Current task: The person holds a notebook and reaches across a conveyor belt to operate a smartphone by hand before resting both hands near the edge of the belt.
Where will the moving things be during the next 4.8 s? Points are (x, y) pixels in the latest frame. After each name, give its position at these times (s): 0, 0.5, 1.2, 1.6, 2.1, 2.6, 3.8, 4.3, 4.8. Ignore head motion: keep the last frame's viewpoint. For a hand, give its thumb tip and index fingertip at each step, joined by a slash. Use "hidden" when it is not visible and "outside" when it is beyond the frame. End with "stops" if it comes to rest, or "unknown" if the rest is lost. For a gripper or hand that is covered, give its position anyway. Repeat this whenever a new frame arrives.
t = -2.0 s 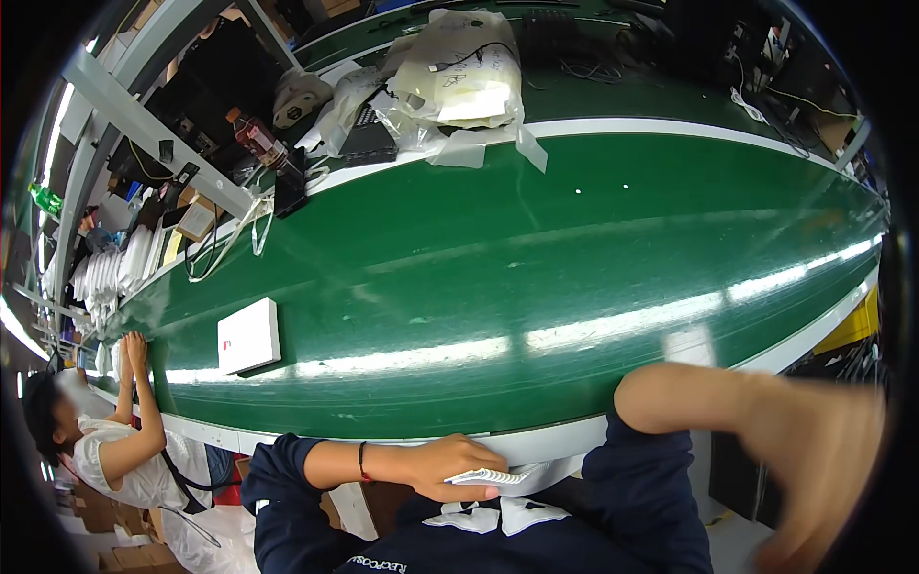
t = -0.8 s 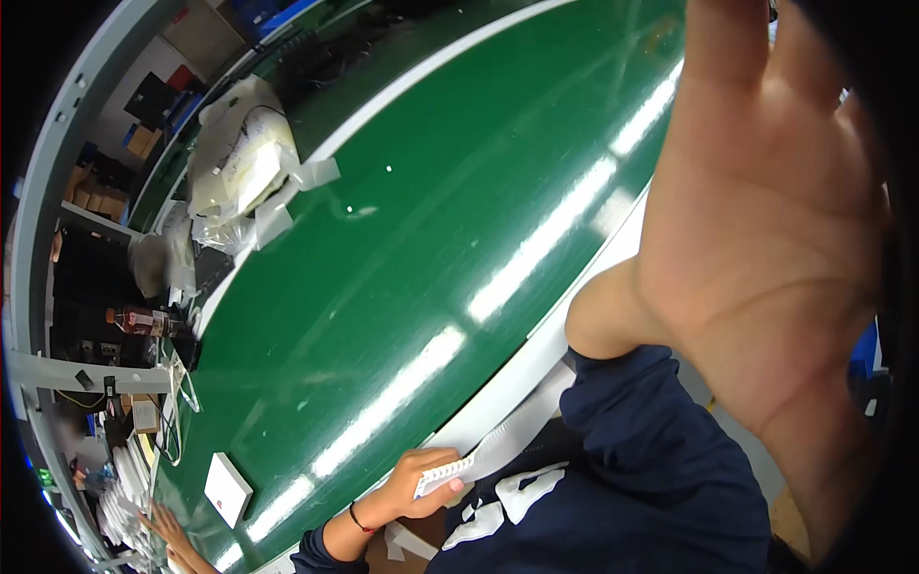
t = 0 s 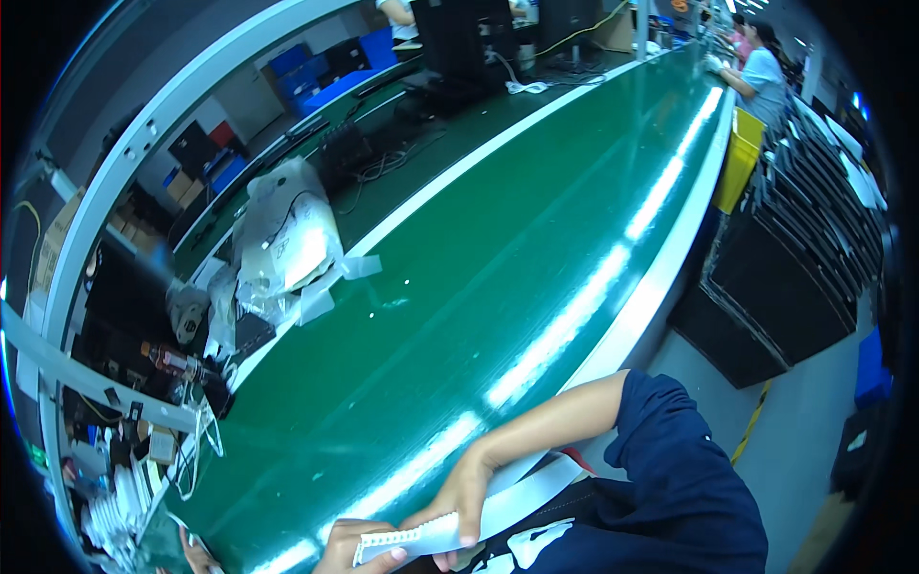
white spiral notebook: (409, 541) outside outside outside outside (500, 569) (509, 565) stops
left hand: (406, 562)/(406, 551) (246, 395)/(248, 394) (222, 401)/(209, 415) (221, 397)/(213, 416) (212, 402)/(213, 419) (216, 389)/(218, 407) (218, 389)/(219, 407) (227, 393)/(222, 411) (229, 392)/(224, 411)
right hand: (460, 540)/(405, 544) (467, 564)/(430, 564) (484, 562)/(449, 564) (509, 559)/(464, 570) (519, 553)/(465, 569) (527, 546)/(463, 567) (539, 543)/(472, 568) (531, 548)/(473, 565) unknown

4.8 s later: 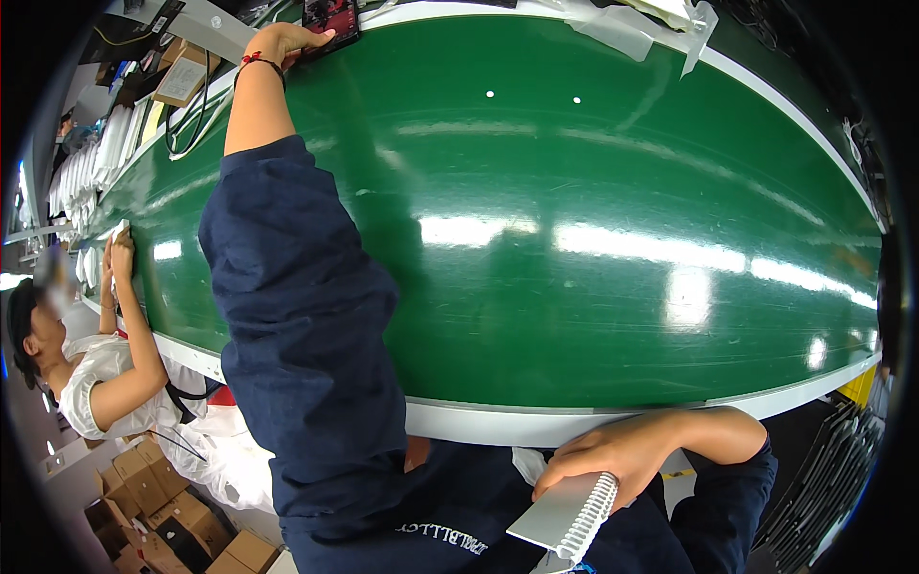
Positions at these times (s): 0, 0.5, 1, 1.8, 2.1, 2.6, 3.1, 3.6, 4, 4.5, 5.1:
black smartphone: (332, 22) (331, 19) (334, 15) (332, 16) (336, 16) (337, 16) (330, 20) (343, 7) (347, 10) (349, 6) (357, 7)
left hand: (336, 33)/(307, 53) (320, 41)/(305, 43) (318, 42)/(303, 24) (322, 42)/(296, 31) (328, 46)/(302, 33) (328, 45)/(309, 34) (302, 26)/(290, 35) (366, 19)/(327, 7) (369, 29)/(336, 1) (365, 30)/outside (382, 27)/(333, 4)

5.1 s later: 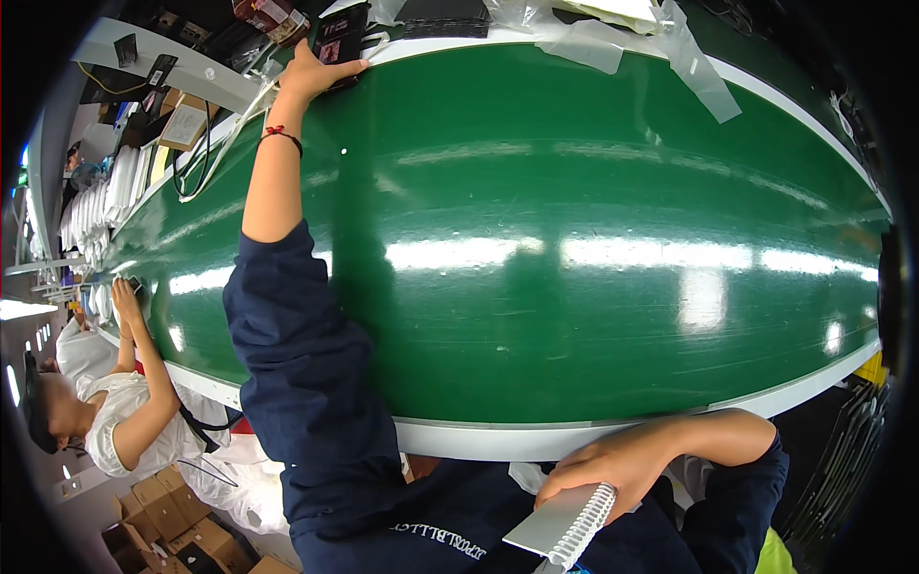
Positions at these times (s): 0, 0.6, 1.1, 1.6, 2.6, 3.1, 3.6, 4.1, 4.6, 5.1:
left hand: (364, 61)/(318, 40) (350, 56)/(318, 49) (309, 76)/(305, 61) (313, 74)/(309, 61) (313, 73)/(310, 61) (314, 69)/(311, 58) (316, 68)/(311, 58) (325, 58)/(331, 34) stops

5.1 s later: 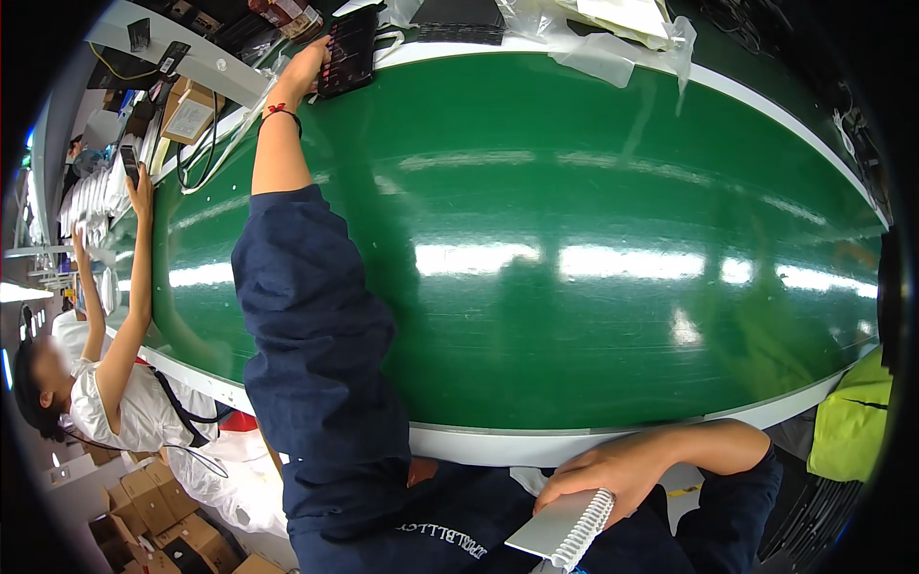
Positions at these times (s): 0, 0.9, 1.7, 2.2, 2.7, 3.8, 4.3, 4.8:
left hand: (324, 60)/(333, 40) (325, 58)/(320, 51) (333, 58)/(330, 53) (352, 63)/(346, 54) (352, 66)/(349, 54) (359, 73)/(353, 50) (363, 70)/(353, 52) (368, 54)/(352, 56)

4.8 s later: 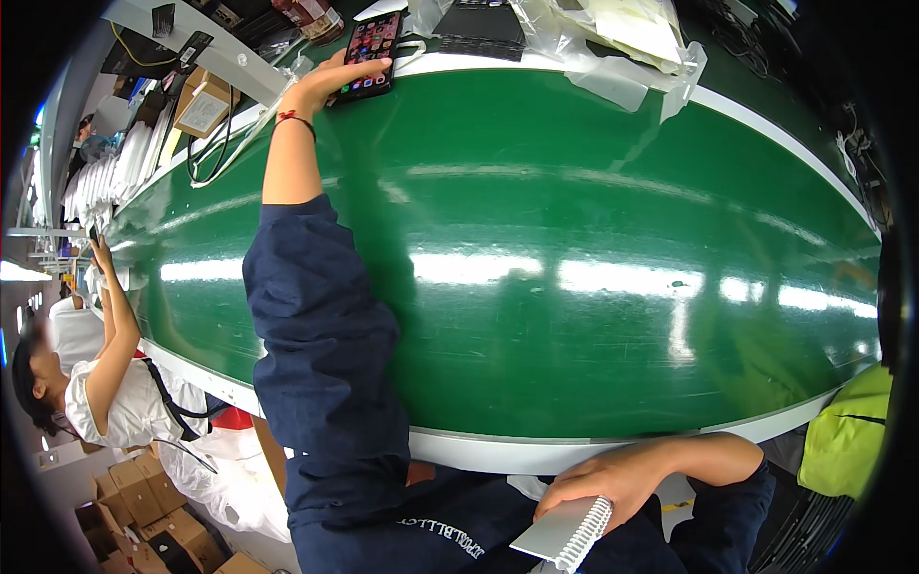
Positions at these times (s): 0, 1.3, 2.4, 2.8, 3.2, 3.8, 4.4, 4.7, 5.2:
white spiral notebook: (566, 532) (560, 542) (560, 539) (559, 540) (559, 540) (546, 509) (535, 510) (538, 505) (546, 495)
black smartphone: (370, 57) (368, 34) (367, 37) (369, 36) (370, 36) (363, 51) stops
left hand: (388, 61)/(370, 61) (393, 38)/(338, 53) (392, 40)/(335, 54) (393, 39)/(335, 53) (396, 37)/(334, 52) (364, 146)/(364, 122) (544, 512)/(603, 467) (566, 514)/(610, 482) (564, 506)/(602, 477)
right hand: (590, 528)/(544, 518) (587, 537)/(541, 527) (588, 537)/(542, 525) (584, 537)/(540, 525) (585, 537)/(539, 525) (583, 524)/(537, 507) (579, 531)/(554, 524) (574, 517)/(549, 510) (575, 518)/(543, 506)

